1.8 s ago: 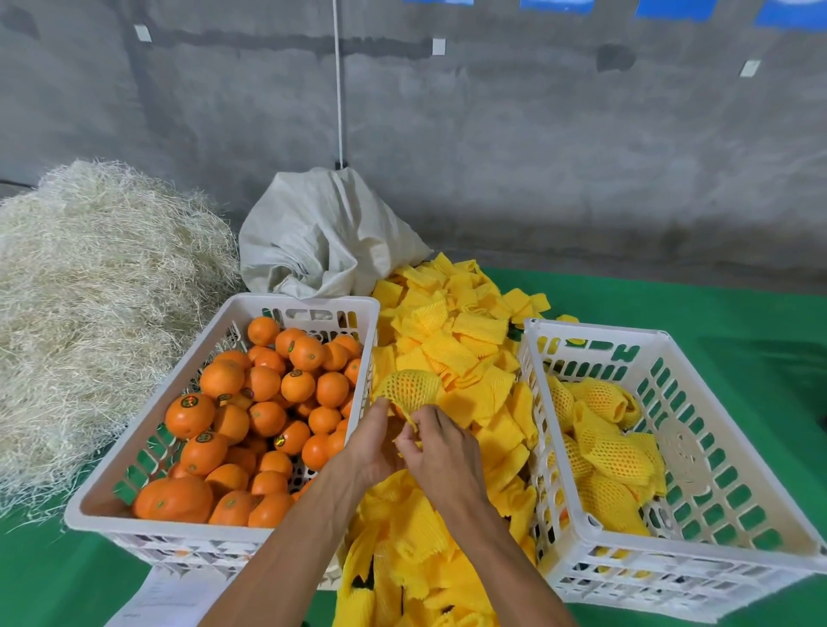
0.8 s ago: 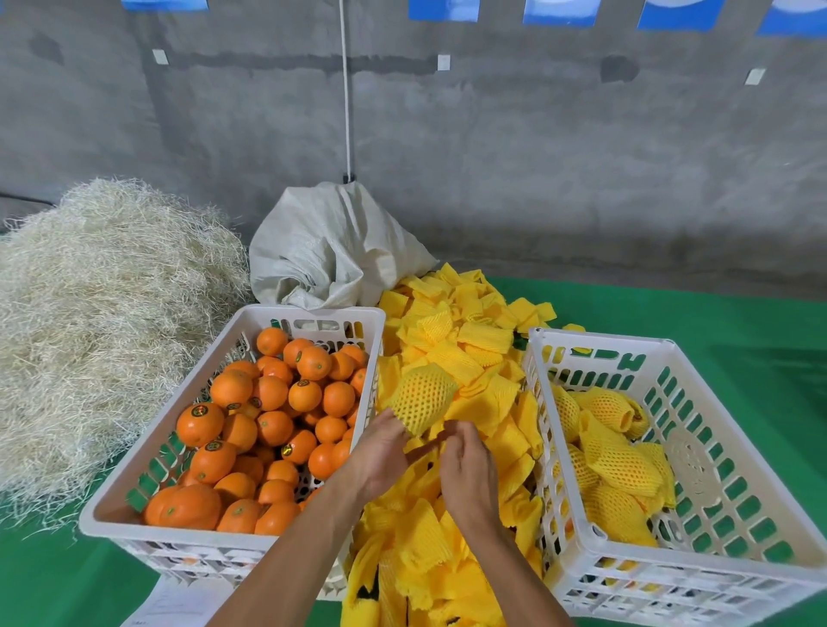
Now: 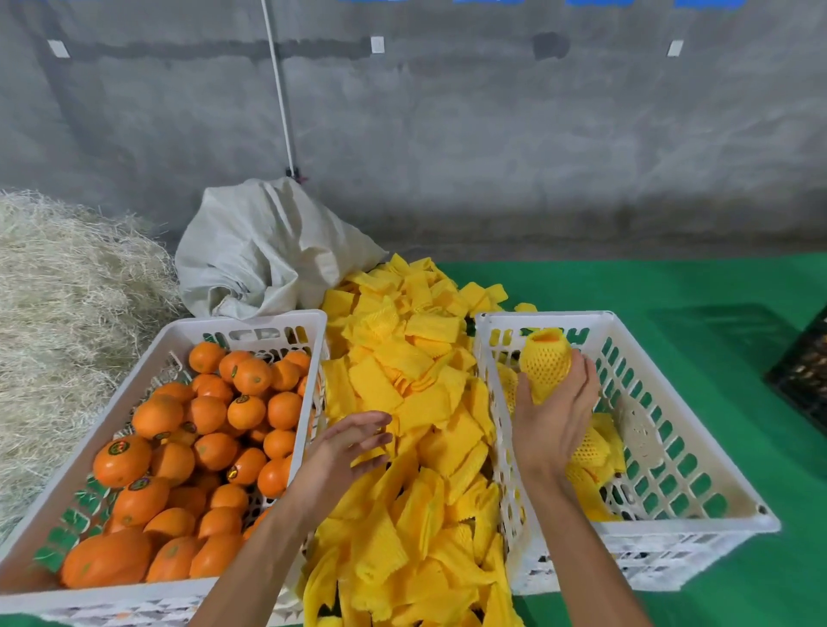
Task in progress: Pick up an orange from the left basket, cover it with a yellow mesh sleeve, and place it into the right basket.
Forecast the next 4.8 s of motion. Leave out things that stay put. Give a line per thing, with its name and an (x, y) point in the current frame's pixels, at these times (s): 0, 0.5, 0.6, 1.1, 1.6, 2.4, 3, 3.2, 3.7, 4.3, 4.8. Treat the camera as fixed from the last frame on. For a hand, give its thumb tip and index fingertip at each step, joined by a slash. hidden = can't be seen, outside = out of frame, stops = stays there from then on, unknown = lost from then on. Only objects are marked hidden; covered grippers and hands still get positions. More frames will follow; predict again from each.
orange in yellow mesh sleeve: (544, 362) (585, 413) stops
orange: hidden hidden hidden hidden (281, 502) (350, 422) (355, 432) (354, 428) (327, 413) (337, 421) (355, 443)
yellow mesh sleeve: hidden hidden hidden (357, 492) (350, 502) (378, 415) (382, 438) (395, 431) (371, 450) (406, 433) (386, 450)
left hand: (376, 426)/(385, 418) (345, 404)/(354, 392) (304, 413)/(309, 396) (277, 506)/(249, 521) (289, 510)/(286, 480) (364, 432)/(372, 409) (370, 442)/(368, 418) (367, 444)/(365, 415) (332, 418)/(331, 400) (342, 420)/(341, 394) (339, 429)/(369, 421)
right hand: (524, 376)/(577, 354) (468, 387)/(496, 358) (442, 398)/(472, 368) (348, 508)/(369, 465) (359, 521)/(345, 473) (376, 430)/(371, 419) (402, 440)/(392, 441) (417, 439)/(406, 433) (393, 423)/(364, 434) (423, 401)/(408, 408) (383, 409)/(389, 424)

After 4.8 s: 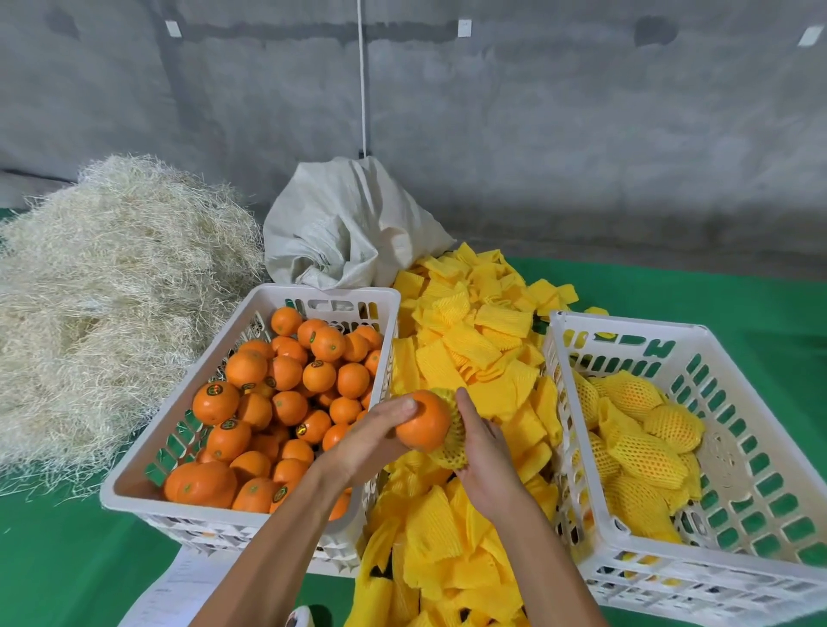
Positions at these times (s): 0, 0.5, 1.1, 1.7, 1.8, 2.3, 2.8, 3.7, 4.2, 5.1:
orange: (423, 420) (428, 416) (420, 403) (447, 401) (464, 404) (470, 394) (517, 385) (601, 370) stops
yellow mesh sleeve: (451, 432) (447, 402) (424, 385) (449, 398) (466, 403) (472, 393) (590, 387) (601, 369) stops
yellow mesh sleeve: hidden hidden hidden hidden hidden hidden hidden (411, 499) (429, 490) (471, 406)
left hand: (423, 402)/(442, 400) (447, 410)/(436, 404) (439, 406)/(412, 422) (437, 422)/(449, 401) (425, 405)/(440, 419) (453, 398)/(446, 382) (579, 405)/(598, 394) (348, 462)/(326, 481) (323, 495)/(306, 489) (427, 384)/(439, 400)
right hand: (459, 391)/(457, 407) (456, 395)/(455, 398) (435, 422)/(441, 405) (466, 395)/(489, 394) (485, 394)/(491, 392) (462, 397)/(502, 379) (605, 390)/(612, 373) (413, 505)/(421, 505) (450, 448)/(451, 457) (491, 373)/(494, 378)

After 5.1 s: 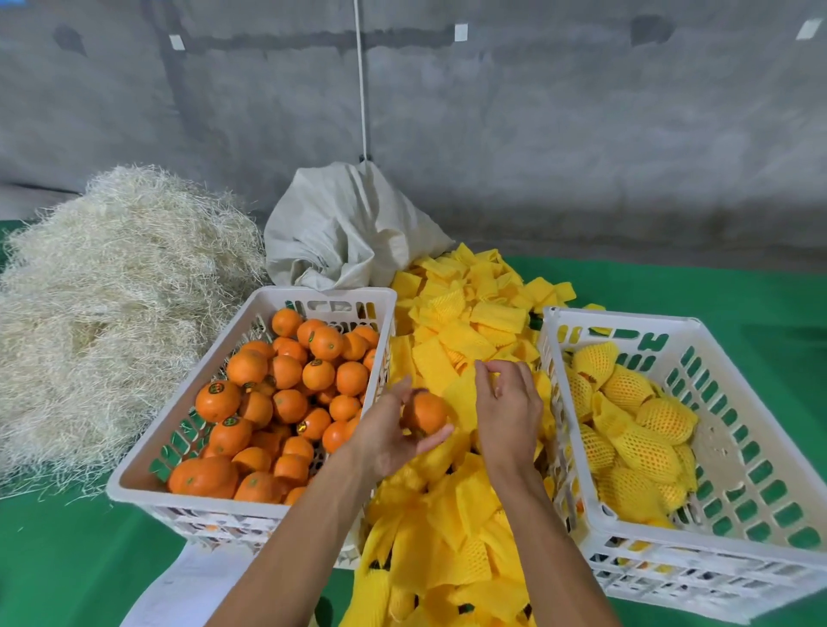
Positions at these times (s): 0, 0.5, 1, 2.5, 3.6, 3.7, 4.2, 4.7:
orange: (425, 412) (434, 409) (437, 431) (471, 427) (454, 410) (456, 416) (471, 411) (459, 413)
yellow mesh sleeve: (463, 398) (456, 399) (462, 415) (486, 429) (455, 407) (457, 414) (473, 408) (459, 411)
left hand: (421, 378)/(433, 393) (460, 391)/(455, 401) (464, 416)/(457, 416) (462, 402)/(488, 408) (438, 391)/(448, 395) (439, 396)/(450, 401) (463, 394)/(456, 389) (447, 389)/(429, 418)
right hand: (482, 367)/(485, 371) (461, 405)/(467, 388) (468, 412)/(471, 392) (512, 416)/(502, 413) (478, 389)/(479, 396) (481, 390)/(479, 398) (467, 403)/(486, 409) (481, 409)/(473, 419)

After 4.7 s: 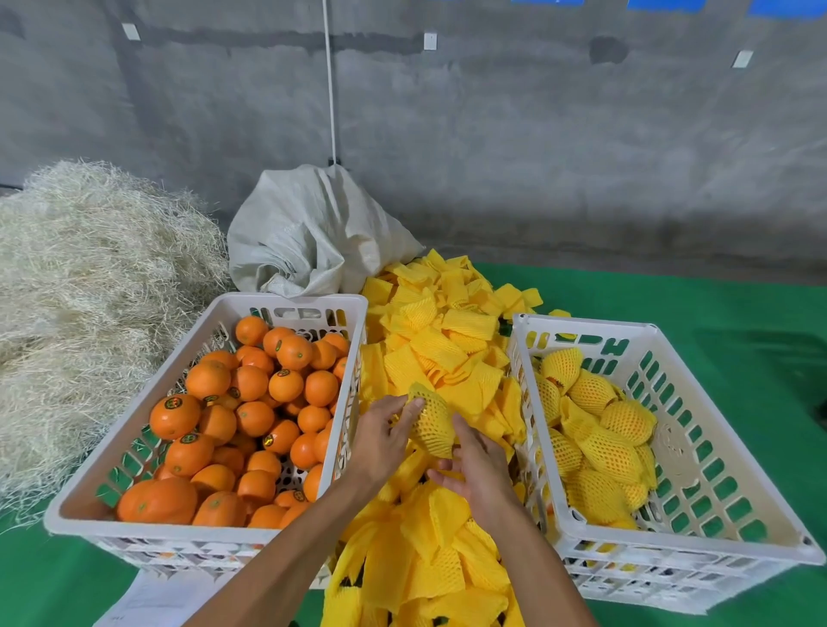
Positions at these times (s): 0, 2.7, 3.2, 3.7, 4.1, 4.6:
orange: (432, 423) (585, 394) stops
yellow mesh sleeve: (432, 420) (585, 394) stops
orange: hidden hidden hidden hidden (315, 417) (412, 453)
yellow mesh sleeve: hidden (403, 469) (389, 504) (384, 466) (383, 455) (451, 449)
right hand: (453, 418)/(446, 429) (424, 459)/(418, 444) (404, 505)/(399, 492) (408, 487)/(416, 460) (407, 465)/(399, 474) (453, 445)/(464, 435)

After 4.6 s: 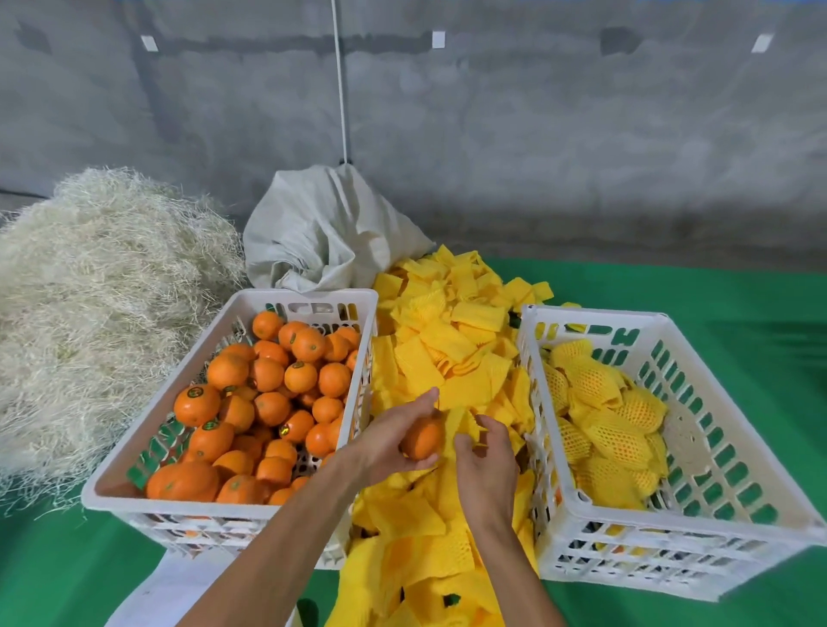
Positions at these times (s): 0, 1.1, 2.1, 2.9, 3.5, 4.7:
orange: (421, 437) (430, 440) (450, 429) (468, 436) (432, 412) (449, 416)
yellow mesh sleeve: (460, 433) (470, 433) (458, 429) (469, 438) (433, 414) (449, 416)
left hand: (442, 392)/(442, 419) (452, 417)/(453, 421) (455, 398)/(463, 411) (461, 401)/(480, 415) (417, 388)/(434, 409) (444, 406)/(428, 404)
right hand: (461, 430)/(472, 420) (485, 411)/(459, 406) (490, 405)/(481, 414) (492, 427)/(476, 424) (483, 395)/(476, 394) (463, 413)/(477, 412)

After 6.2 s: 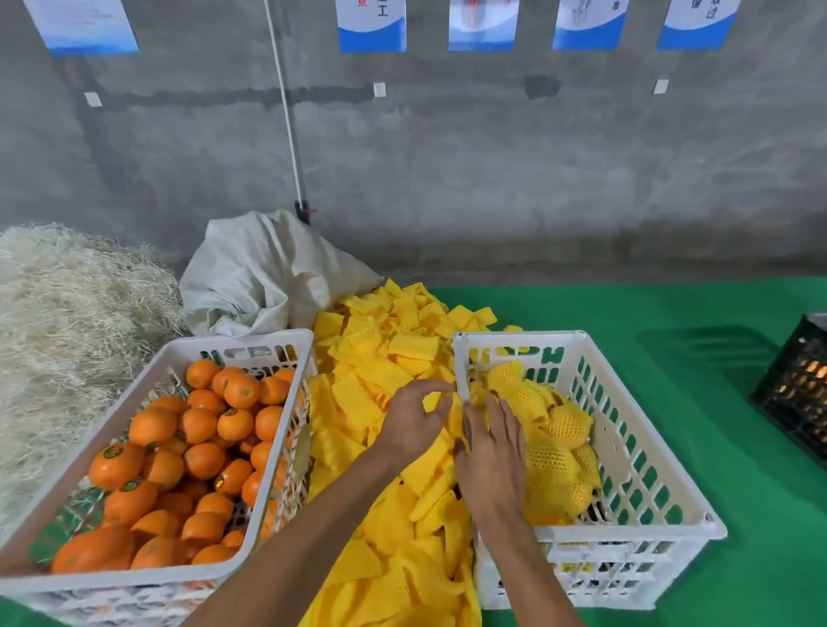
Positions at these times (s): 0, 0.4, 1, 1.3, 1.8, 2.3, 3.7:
yellow mesh sleeve: (481, 401) (496, 419) stops
orange: hidden hidden hidden hidden (234, 398) (357, 464) (342, 453)
yellow mesh sleeve: hidden hidden (318, 520) (313, 540) (336, 439) (374, 453) (382, 476)
left hand: (449, 397)/(453, 390) (293, 415)/(283, 397) (226, 541)/(233, 540) (232, 552)/(237, 543) (247, 390)/(243, 372) (346, 431)/(365, 441) (362, 442)/(360, 433)
right hand: (458, 443)/(470, 407) (353, 465)/(363, 427) (325, 524)/(326, 514) (328, 516)/(330, 516) (356, 423)/(365, 428) (362, 433)/(366, 432) (371, 439)/(360, 442)

